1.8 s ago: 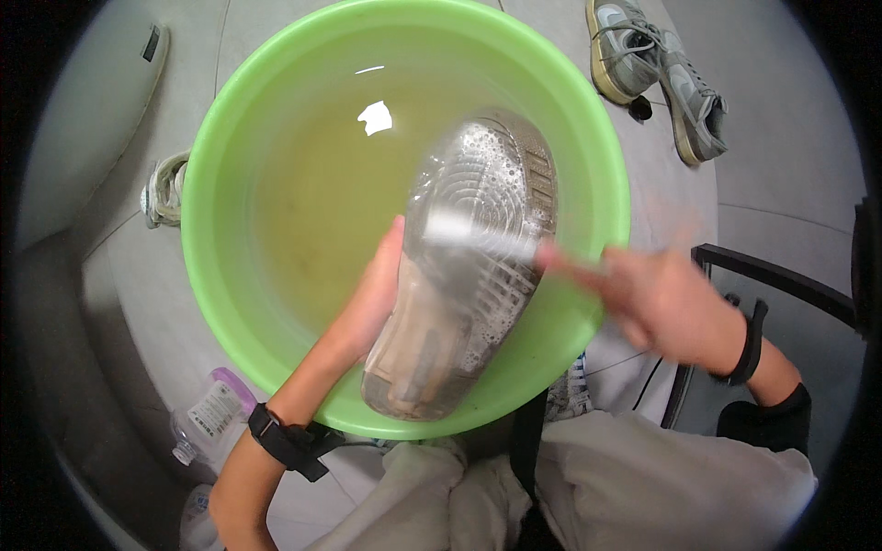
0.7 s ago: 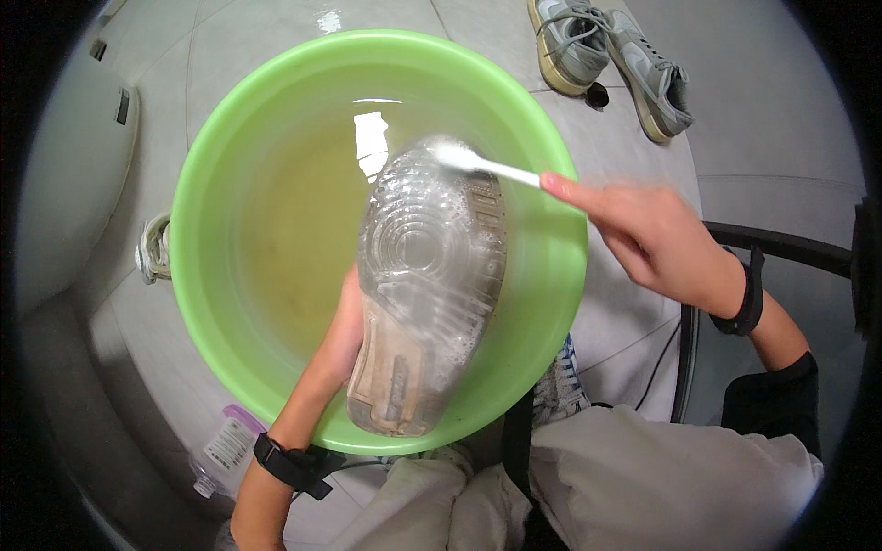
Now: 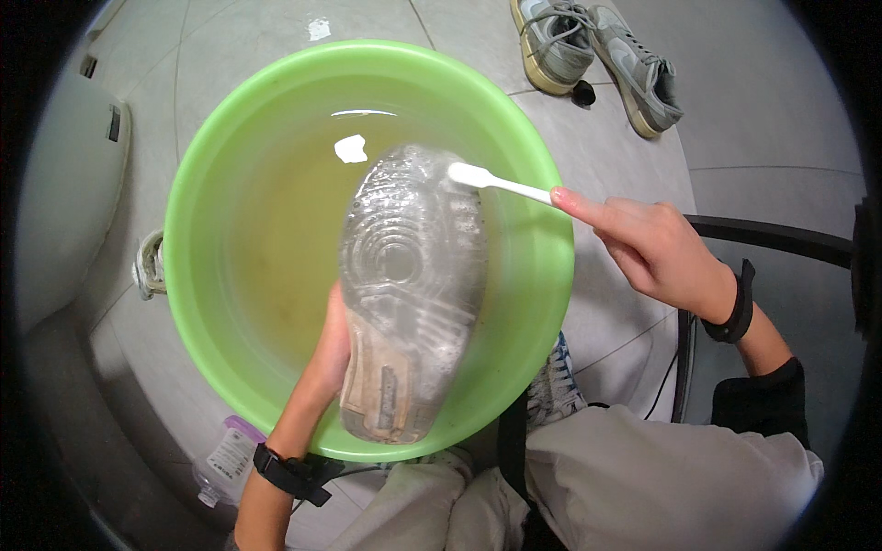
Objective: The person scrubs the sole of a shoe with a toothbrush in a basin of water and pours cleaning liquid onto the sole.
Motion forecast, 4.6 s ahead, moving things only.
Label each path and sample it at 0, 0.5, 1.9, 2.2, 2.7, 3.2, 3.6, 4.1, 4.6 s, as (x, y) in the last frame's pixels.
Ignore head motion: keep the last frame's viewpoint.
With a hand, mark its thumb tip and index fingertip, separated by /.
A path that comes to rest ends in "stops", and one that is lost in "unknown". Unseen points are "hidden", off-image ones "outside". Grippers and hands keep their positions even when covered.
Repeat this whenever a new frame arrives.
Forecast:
sneaker with grey and tan sole: (411, 292) (410, 295) (402, 299) (395, 304) (405, 297) (400, 299) (399, 299) (390, 303) (391, 301)
white toothbrush: (532, 193) (518, 325) (520, 267) (509, 296) (513, 271) (496, 326) (501, 341) (506, 322) (523, 201)
left hand: (346, 270)/(389, 270) (341, 267)/(381, 264) (343, 274)/(385, 274) (335, 278)/(377, 282) (340, 270)/(382, 276) (342, 274)/(382, 276) (340, 279)/(375, 280) (327, 276)/(379, 282) (331, 277)/(378, 282)
right hand: (612, 269)/(544, 232) (618, 303)/(547, 272) (600, 292)/(535, 259) (607, 304)/(543, 268) (600, 312)/(532, 273) (588, 333)/(519, 309) (587, 344)/(517, 326) (599, 314)/(531, 292) (600, 257)/(541, 219)

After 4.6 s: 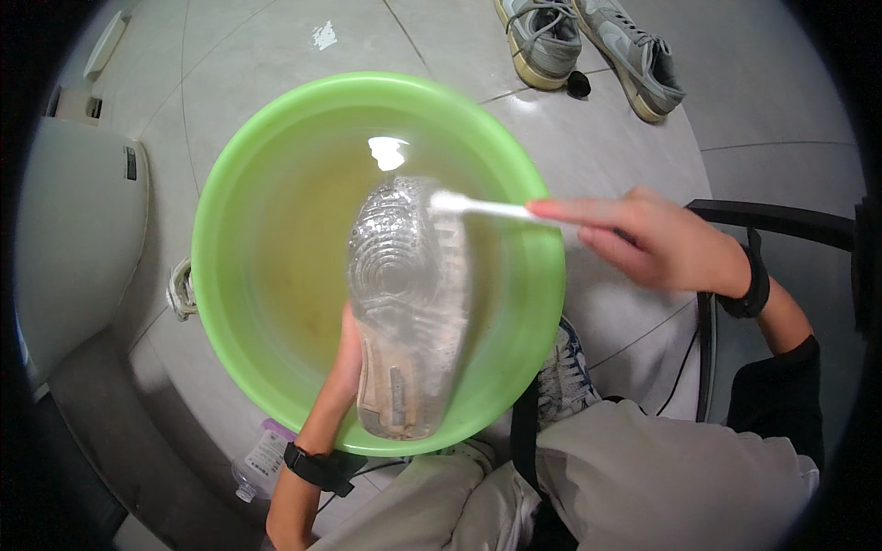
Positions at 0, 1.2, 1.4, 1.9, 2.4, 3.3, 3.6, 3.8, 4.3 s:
white toothbrush: (515, 211) (505, 261) (501, 268) (502, 210) (511, 201) (474, 318) (467, 385) (462, 328) (445, 411)
left hand: (349, 287)/(396, 288) (350, 286)/(399, 285) (351, 288)/(399, 290) (355, 274)/(396, 268) (360, 268)/(411, 264) (358, 271)/(410, 266) stops
right hand: (599, 261)/(532, 229) (586, 286)/(525, 256) (576, 300)/(518, 266) (575, 279)/(513, 244) (591, 245)/(527, 212) (562, 332)/(494, 314) (549, 372)/(477, 371) (553, 347)/(476, 343) (520, 382)/(448, 396)

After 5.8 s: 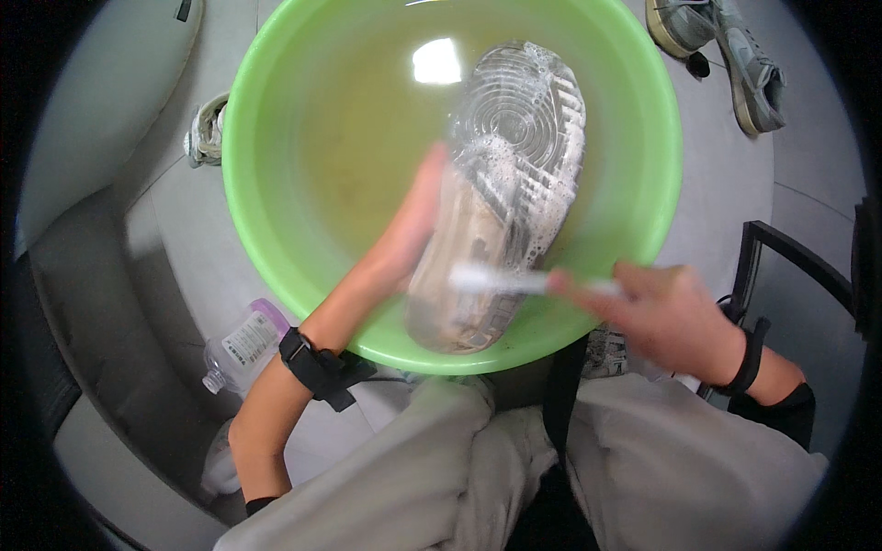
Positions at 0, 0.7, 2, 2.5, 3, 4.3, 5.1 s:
white toothbrush: (535, 282) (523, 335) (559, 237) (571, 275) (573, 303) (594, 125) (524, 313)
right hand: (624, 304)/(559, 274) (604, 335)/(541, 319) (641, 273)/(587, 229) (661, 278)/(601, 247) (653, 305)/(600, 279) (661, 216)/(606, 165) (615, 316)/(543, 296)

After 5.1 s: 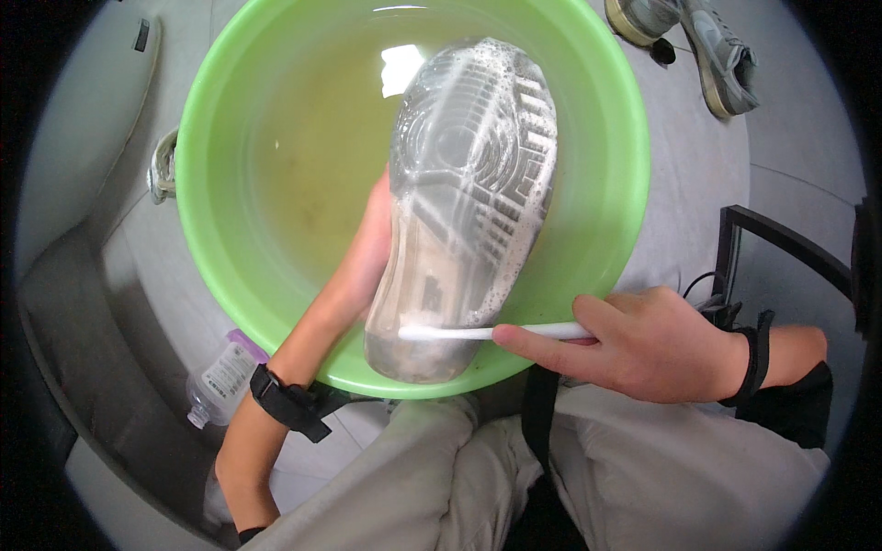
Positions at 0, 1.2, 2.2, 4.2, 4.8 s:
white toothbrush: (492, 333) (500, 203) (492, 338) (516, 62) (523, 77)
left hand: (401, 150)/(452, 157) (391, 154)/(453, 162) (390, 154)/(451, 163) (386, 170)/(447, 183) (380, 168)/(440, 179)
right hand: (590, 326)/(509, 317) (586, 270)/(513, 234) (586, 321)/(510, 317) (601, 144)/(528, 90) (602, 142)/(530, 88)

